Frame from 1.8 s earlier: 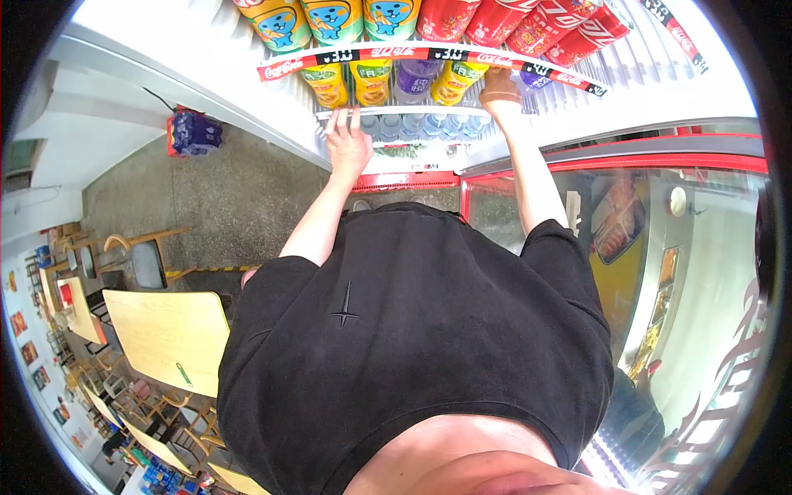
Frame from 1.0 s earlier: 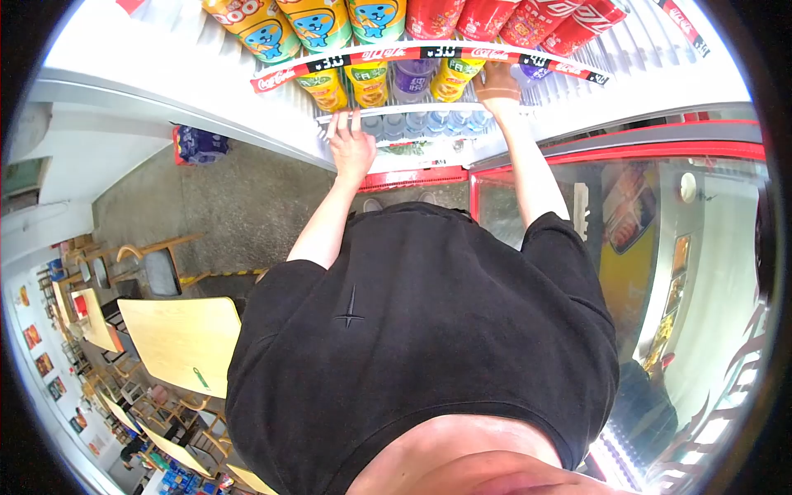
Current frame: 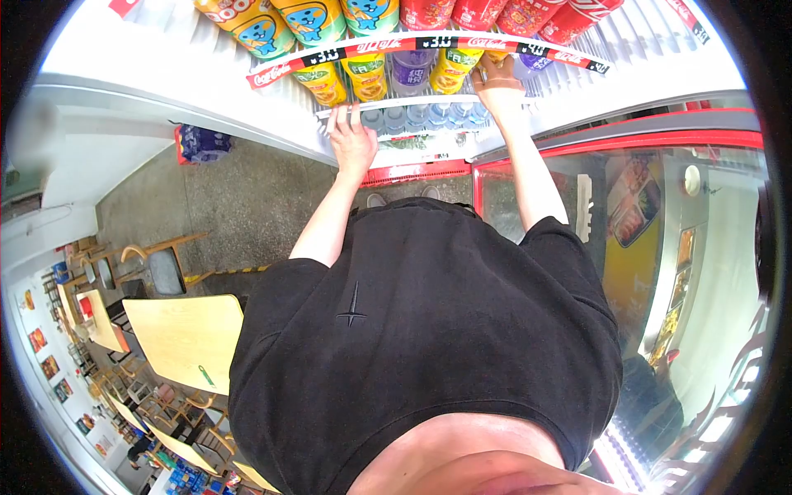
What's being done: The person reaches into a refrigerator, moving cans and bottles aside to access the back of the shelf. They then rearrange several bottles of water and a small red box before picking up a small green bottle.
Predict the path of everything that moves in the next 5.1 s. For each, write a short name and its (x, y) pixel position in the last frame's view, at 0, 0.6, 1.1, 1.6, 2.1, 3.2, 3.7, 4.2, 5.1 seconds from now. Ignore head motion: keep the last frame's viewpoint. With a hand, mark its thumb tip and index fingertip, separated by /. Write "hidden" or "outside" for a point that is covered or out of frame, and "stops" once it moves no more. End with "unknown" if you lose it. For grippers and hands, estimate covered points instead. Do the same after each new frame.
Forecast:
right hand: (478, 72)/(479, 53) (478, 84)/(482, 66) (476, 97)/(484, 78) (473, 98)/(484, 78) (465, 102)/(473, 79) (464, 102)/(475, 79) (464, 102)/(474, 78) (466, 103)/(474, 80) (467, 108)/(473, 90)

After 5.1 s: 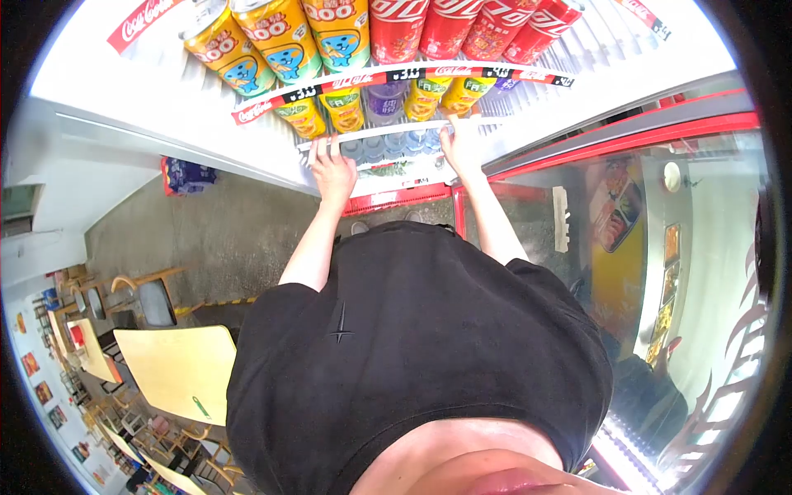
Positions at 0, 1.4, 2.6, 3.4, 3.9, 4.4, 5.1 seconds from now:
right hand: (441, 133)/(446, 114) (510, 66)/(517, 67) (505, 74)/(510, 63) (499, 71)/(511, 66) (502, 72)/(510, 68) (502, 71)/(510, 68) (511, 74)/(514, 74)

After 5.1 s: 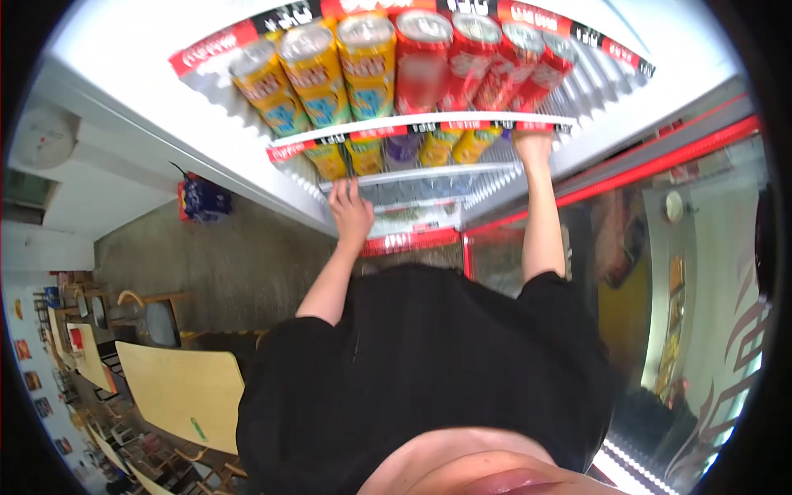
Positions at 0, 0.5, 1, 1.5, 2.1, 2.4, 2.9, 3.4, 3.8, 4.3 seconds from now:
right hand: (515, 121)/(519, 121) (514, 125)/(521, 125) (504, 129)/(519, 127) (502, 132)/(519, 135) (505, 140)/(520, 126) (494, 170)/(508, 158) (460, 197)/(468, 193) (461, 187)/(467, 183) (462, 185)/(467, 182) (464, 179)/(469, 179)

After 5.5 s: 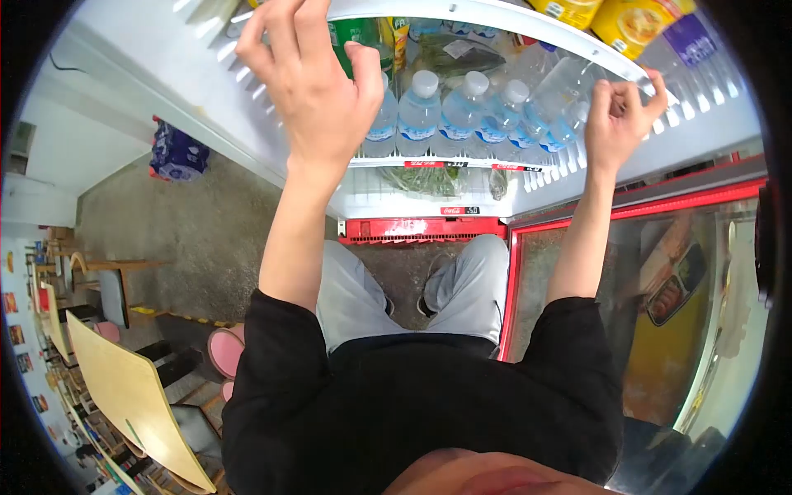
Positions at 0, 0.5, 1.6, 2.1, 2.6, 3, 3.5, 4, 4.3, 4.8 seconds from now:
left hand: (350, 43)/outside (350, 90)/(357, 69) (401, 52)/(365, 68) (404, 57)/(363, 78) (400, 68)/(363, 76) (403, 88)/(367, 83) (393, 99)/(384, 86) (396, 95)/(389, 83) (389, 92)/(380, 82) (397, 91)/(378, 75)
right hand: (602, 77)/(605, 91) (594, 80)/(605, 95) (594, 80)/(604, 95) (449, 74)/(464, 77) (392, 58)/(410, 56) (399, 61)/(413, 61) (397, 62)/(420, 62) (397, 58)/(423, 56) (403, 63)/(418, 67) (396, 63)/(419, 62)

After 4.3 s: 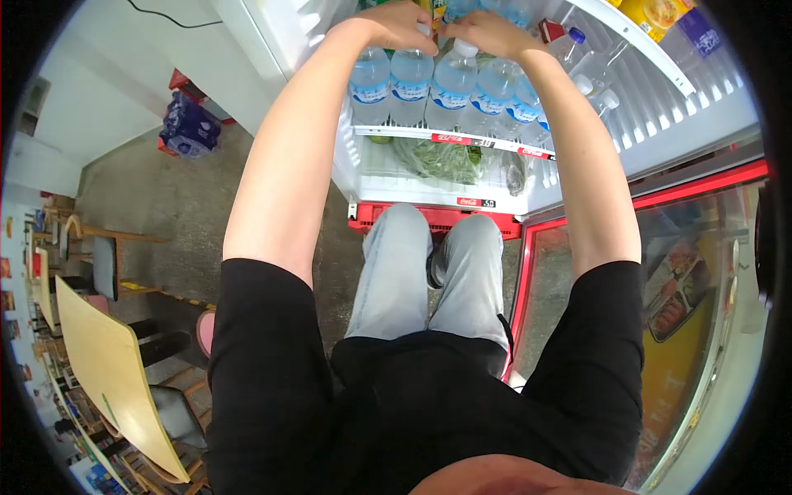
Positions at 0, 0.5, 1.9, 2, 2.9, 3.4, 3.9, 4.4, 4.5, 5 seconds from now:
water bottle with blue label: (411, 82) (412, 79) hidden hidden hidden (402, 63) stops
water bottle with blue label: (453, 87) (453, 87) (453, 87) (453, 87) (453, 87) (452, 81) (451, 73) (445, 65) stops

